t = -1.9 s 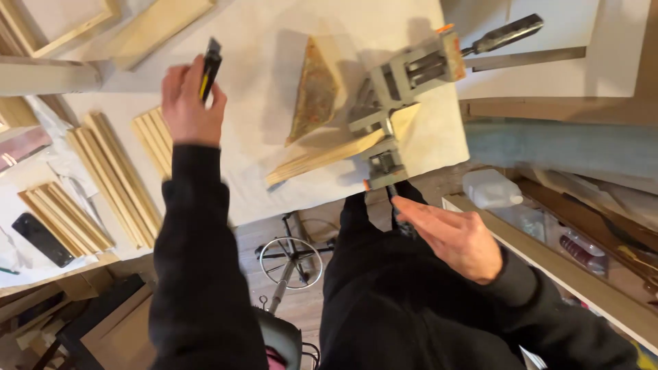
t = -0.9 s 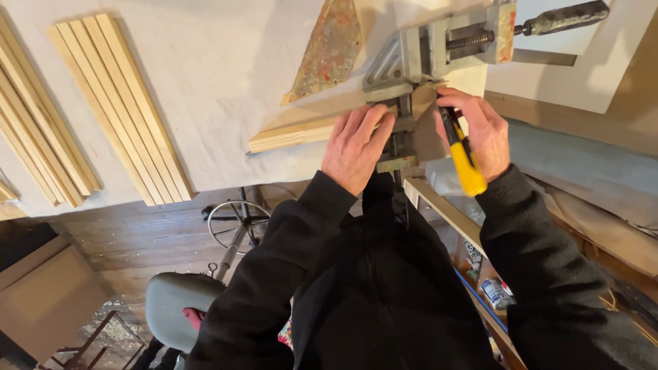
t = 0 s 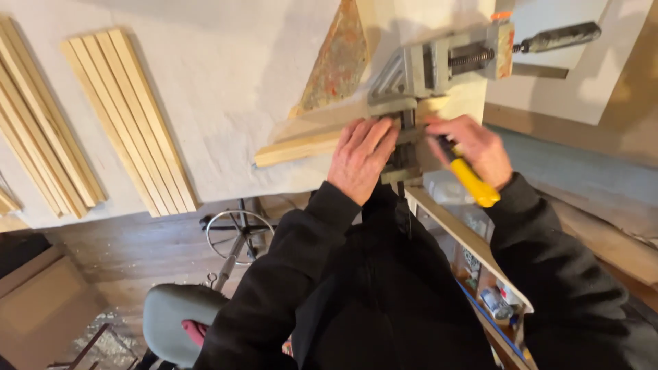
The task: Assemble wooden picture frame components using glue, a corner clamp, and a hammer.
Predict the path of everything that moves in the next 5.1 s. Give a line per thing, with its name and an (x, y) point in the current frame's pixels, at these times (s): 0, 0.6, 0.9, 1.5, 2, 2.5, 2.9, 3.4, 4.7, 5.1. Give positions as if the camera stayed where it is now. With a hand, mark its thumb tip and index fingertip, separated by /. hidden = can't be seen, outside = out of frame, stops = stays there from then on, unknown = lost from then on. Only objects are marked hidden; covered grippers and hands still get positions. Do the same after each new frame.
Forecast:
yellow and black utility knife: (465, 172) (512, 153) (468, 170) (215, 8) outside outside stops
long wooden frame strip: hidden hidden hidden hidden (28, 166) (19, 144) (25, 216) (79, 312) (49, 290) (28, 288)
short wooden frame strip: hidden hidden hidden hidden hidden hidden hidden hidden outside (25, 280)
left hand: (387, 150)/(395, 127) (398, 162)/(394, 132) (389, 180)/(389, 175) (135, 253)/(169, 262) (81, 203)/(67, 201) (67, 170)/(66, 171) (67, 244)/(36, 243) (85, 313)/(88, 295) (79, 290)/(80, 279) (38, 273)/(44, 252)
right hand: (437, 142)/(433, 130) (456, 153)/(458, 140) (428, 177)/(427, 164) (231, 35)/(236, 1) outside (164, 131)/(159, 119) (59, 189)/(65, 174) (95, 241)/(71, 251) (17, 198)/(11, 201) (63, 304)/(48, 318)

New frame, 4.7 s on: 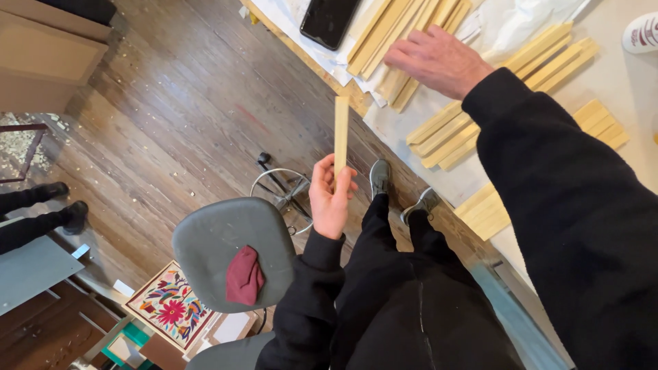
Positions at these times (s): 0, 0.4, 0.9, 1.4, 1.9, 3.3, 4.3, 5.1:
long wooden frame strip: (340, 149) (405, 166) (499, 203) (579, 270) (584, 305) (632, 319) (633, 285) (598, 299)
short wooden frame strip: (411, 46) (431, 169) (495, 219) (575, 270) (603, 278) (624, 302) (622, 269) (597, 284)
left hand: (347, 171)/(340, 156) (413, 161)/(414, 144) (499, 219)/(499, 197) (537, 275)/(563, 235) (568, 286)/(611, 271) (579, 296)/(634, 294) (597, 277)/(640, 253) (586, 305)/(594, 266)
right hand: (408, 65)/(395, 56) (430, 218)/(405, 210) (527, 247)/(542, 237) (586, 260)/(586, 242) (622, 277)/(614, 267) outside outside outside

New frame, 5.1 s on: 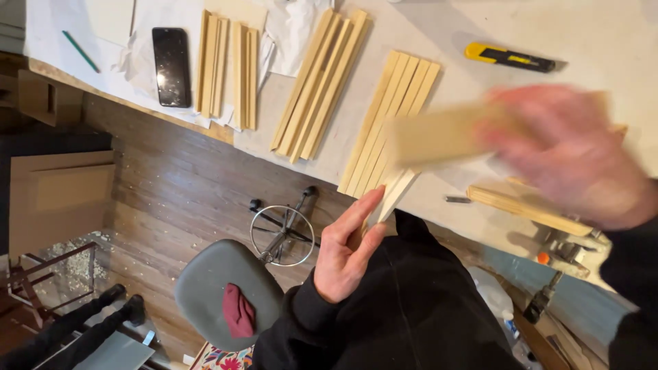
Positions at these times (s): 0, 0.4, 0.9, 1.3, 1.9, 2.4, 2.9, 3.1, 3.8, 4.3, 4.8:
long wooden frame strip: (355, 221) (335, 238) (322, 251) (313, 244) (303, 231) (260, 249) (300, 246) (316, 250) (321, 261) stops
short wooden frame strip: (385, 206) (364, 224) (358, 242) (340, 235) (335, 216) (291, 228) (338, 242) (353, 254) (358, 266) stops
rectangular sanding block: (493, 128) (540, 105) (530, 129) (521, 83) (547, 13) stops
white glue bottle: hidden hidden hidden hidden outside outside (567, 131) (588, 152) (591, 156) (593, 156) (585, 163)
left hand: (381, 229)/(377, 192) (362, 243)/(359, 204) (352, 259)/(352, 222) (339, 250)/(336, 214) (337, 232)/(333, 194) (295, 240)/(286, 206) (335, 253)/(342, 221) (351, 263)/(361, 232) (358, 277)/(374, 245) stops
right hand: (505, 143)/(487, 114) (529, 139)/(518, 117) (534, 149)/(521, 128) (515, 111)/(500, 91) (482, 2)/(457, 39) outside outside/(578, 84) outside/(593, 125) outside/(634, 122) outside/(642, 106) outside/(633, 115)

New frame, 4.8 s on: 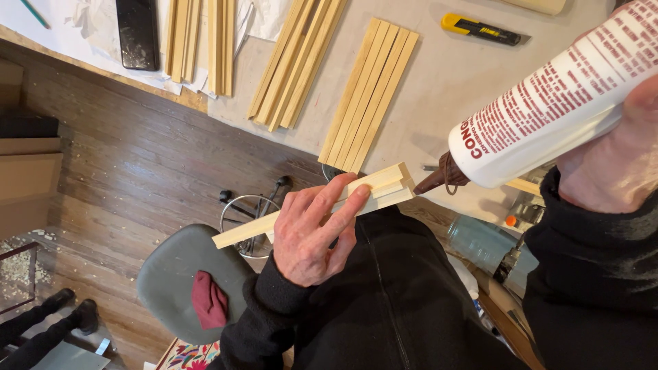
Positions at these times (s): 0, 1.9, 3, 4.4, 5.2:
long wooden frame strip: (307, 207) (190, 188) (437, 286) (499, 328) (496, 330)
short wooden frame strip: (345, 212) (223, 187) (468, 303) (532, 347) (530, 342)
left hand: (344, 224)/(364, 184) (234, 201)/(218, 161) (445, 311)/(487, 285) (504, 350)/(557, 336) (512, 346)/(563, 333)
right hand: (655, 110)/(600, 57) outside (551, 326)/(537, 308) (649, 361)/(612, 332) outside/(607, 354)

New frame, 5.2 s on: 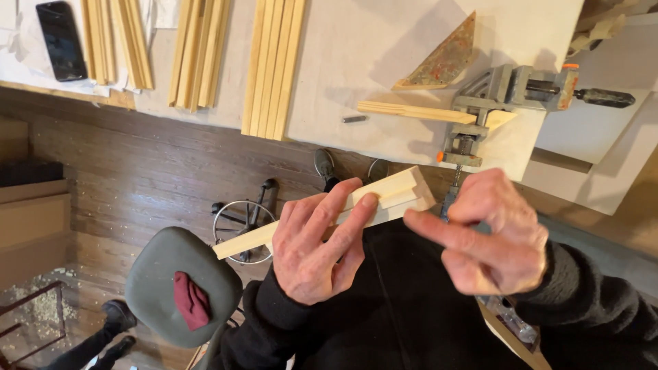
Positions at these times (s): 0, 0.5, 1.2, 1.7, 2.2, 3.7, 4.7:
long wooden frame strip: (317, 214) (327, 213) (326, 216) (332, 212) (331, 207) (217, 202) (404, 167)
short wooden frame strip: (358, 221) (368, 221) (368, 225) (371, 224) (370, 219) (248, 207) (450, 178)
left hand: (356, 236)/(372, 197) (358, 235)/(376, 198) (357, 237)/(375, 196) (357, 236)/(379, 198) (357, 235)/(377, 195) (242, 221)/(250, 180) (424, 189)/(464, 154)
right hand: (451, 233)/(423, 209) (479, 233)/(446, 194) (494, 245)/(458, 211) (497, 218)/(448, 171) (504, 215)/(450, 172) (329, 209)/(322, 183) (551, 180)/(533, 198)

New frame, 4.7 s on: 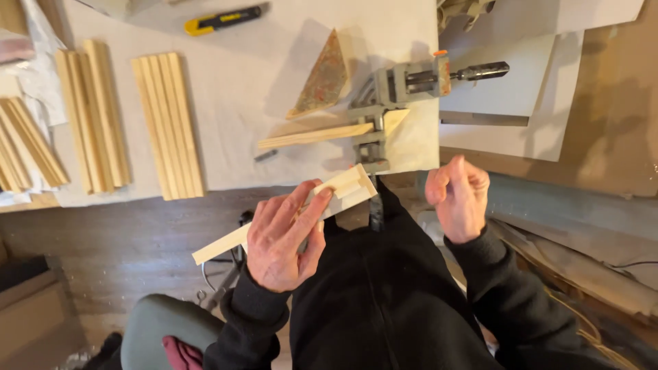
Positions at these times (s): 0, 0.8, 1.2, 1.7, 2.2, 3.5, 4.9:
long wooden frame strip: (278, 216) (340, 170) (314, 156) (359, 164) (377, 54) (383, 55) (387, 50)
short wooden frame strip: (321, 213) (466, 91) (365, 108) (369, 162) (303, 86) (344, 41) (344, 41)
paint-stained triangular block: (323, 80) (323, 80) (323, 80) (323, 80) (323, 80) (354, 72) (373, 87)
left hand: (312, 225)/(325, 188) (374, 181)/(395, 141) (358, 178)/(386, 137) (390, 203)/(423, 191) (333, 135)/(332, 128) (336, 87)/(339, 57) (353, 98)/(359, 70)
right hand: (453, 166)/(445, 188) (498, 117)/(494, 151) (479, 129)/(475, 146) (367, 164)/(364, 171) (374, 33)/(373, 30) (379, 31)/(384, 4) (383, 28)/(382, 5)

